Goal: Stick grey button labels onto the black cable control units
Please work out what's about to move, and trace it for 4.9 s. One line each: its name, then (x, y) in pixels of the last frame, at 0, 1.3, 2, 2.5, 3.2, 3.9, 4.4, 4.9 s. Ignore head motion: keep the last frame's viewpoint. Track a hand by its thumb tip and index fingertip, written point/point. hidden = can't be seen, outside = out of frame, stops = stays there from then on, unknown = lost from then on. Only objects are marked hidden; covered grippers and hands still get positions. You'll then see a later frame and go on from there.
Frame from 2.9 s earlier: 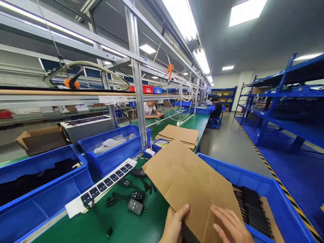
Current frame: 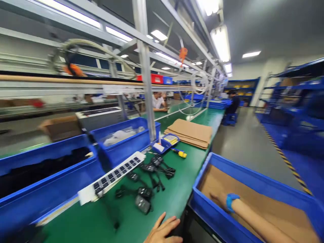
brown cardboard sheet: (253, 206) (206, 191) stops
bunch of black cable control units: hidden (157, 175) (125, 225) (119, 241) (118, 238) (118, 238) (117, 242) (116, 241)
black cable control unit: (143, 205) (115, 225) (115, 240) outside outside outside stops
black cable control unit: (134, 177) (134, 177) (134, 177) (134, 177) (146, 170) (135, 203) (122, 219) (120, 220)
black cable control unit: (146, 168) (146, 168) (146, 168) (146, 168) (146, 168) (146, 168) (146, 168) (137, 193)
left hand: outside/(181, 242) (108, 217)/(118, 209) outside/(118, 227) outside/(125, 222) outside/(124, 219) outside/(123, 216) outside/(123, 213) outside/(122, 212)
right hand: (219, 200)/(213, 196) (151, 181)/(154, 161) (142, 220)/(136, 210) (134, 199)/(135, 197) (156, 174)/(156, 174) (135, 196)/(139, 187) (132, 191)/(127, 189) (141, 198)/(135, 194)

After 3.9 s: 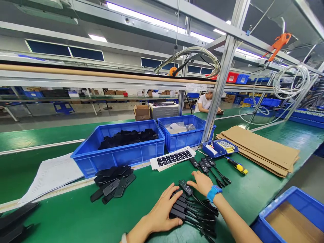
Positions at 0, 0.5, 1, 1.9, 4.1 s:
bunch of black cable control units: (179, 207) (178, 209) (177, 207) (182, 201) outside
black cable control unit: (186, 188) (180, 194) (178, 193) hidden hidden
black cable control unit: (194, 163) (194, 163) (188, 181) hidden hidden
left hand: (182, 226)/(182, 192) (182, 231)/(183, 190) (181, 229)/(182, 189) (170, 198)/(166, 176) unknown
right hand: (189, 182)/(191, 177) (188, 177)/(182, 172) (194, 187)/(189, 181) (182, 218)/(180, 183) (273, 191)/(269, 191)

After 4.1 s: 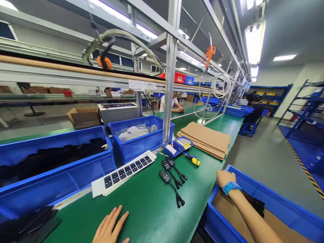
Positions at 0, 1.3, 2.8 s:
bunch of black cable control units: (248, 199) (228, 203) hidden
black cable control unit: (165, 177) outside (230, 192)
black cable control unit: (166, 165) (138, 226) (228, 183)
black cable control unit: (171, 161) (171, 161) (226, 175)
right hand: (218, 175)/(216, 175) (157, 232)/(153, 241) (230, 188)/(225, 179)

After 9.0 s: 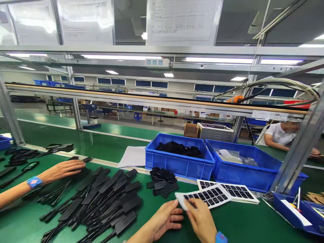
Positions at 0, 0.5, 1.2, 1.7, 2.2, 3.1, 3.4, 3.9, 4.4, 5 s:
white sheet of button labels: (204, 198) (207, 219) (200, 219) (198, 216) outside outside outside (183, 240) outside outside
white sheet of button labels: hidden hidden (213, 237) (226, 192) (222, 192) stops
left hand: (178, 204)/(179, 203) (173, 216)/(176, 218) (171, 207)/(173, 208) (171, 209)/(173, 212) (170, 239)/(172, 238) (173, 235)/(173, 234) (169, 239)/(169, 235) (176, 237)/(172, 234) outside outside
right hand: (190, 210)/(185, 199) (190, 216)/(186, 216) (208, 197)/(214, 204) (197, 193)/(195, 190) outside (183, 239)/(182, 241) outside outside outside outside

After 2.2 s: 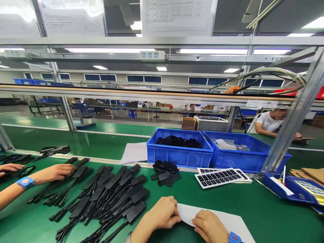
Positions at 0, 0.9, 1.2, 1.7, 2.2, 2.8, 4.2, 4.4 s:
white sheet of button labels: (213, 221) (214, 232) (199, 222) (190, 220) (193, 224) (191, 226) (197, 227) (201, 227)
left hand: (178, 221)/(180, 219) (181, 217)/(180, 216) (177, 221)/(177, 218) (183, 218)/(179, 217) (192, 230)/(187, 226) (197, 240)/(192, 231) (201, 229)/(194, 228) (185, 232)/(183, 225)
right hand: (197, 227)/(195, 227) (189, 219)/(188, 221) (198, 227)/(196, 229) (197, 230)/(195, 230) (198, 235)/(197, 237) (201, 235)/(203, 239) (215, 228)/(214, 227) (215, 225)/(214, 226)

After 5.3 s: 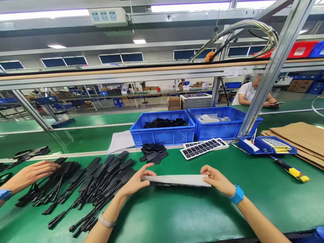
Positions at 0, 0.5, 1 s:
white sheet of button labels: (177, 180) (176, 167) (174, 165)
dark grey button label: hidden (197, 166) (214, 152)
left hand: (152, 180)/(153, 166) (154, 166)/(148, 159) (150, 172)/(146, 158)
right hand: (203, 178)/(201, 174) (199, 157)/(199, 159) (219, 150)/(217, 151)

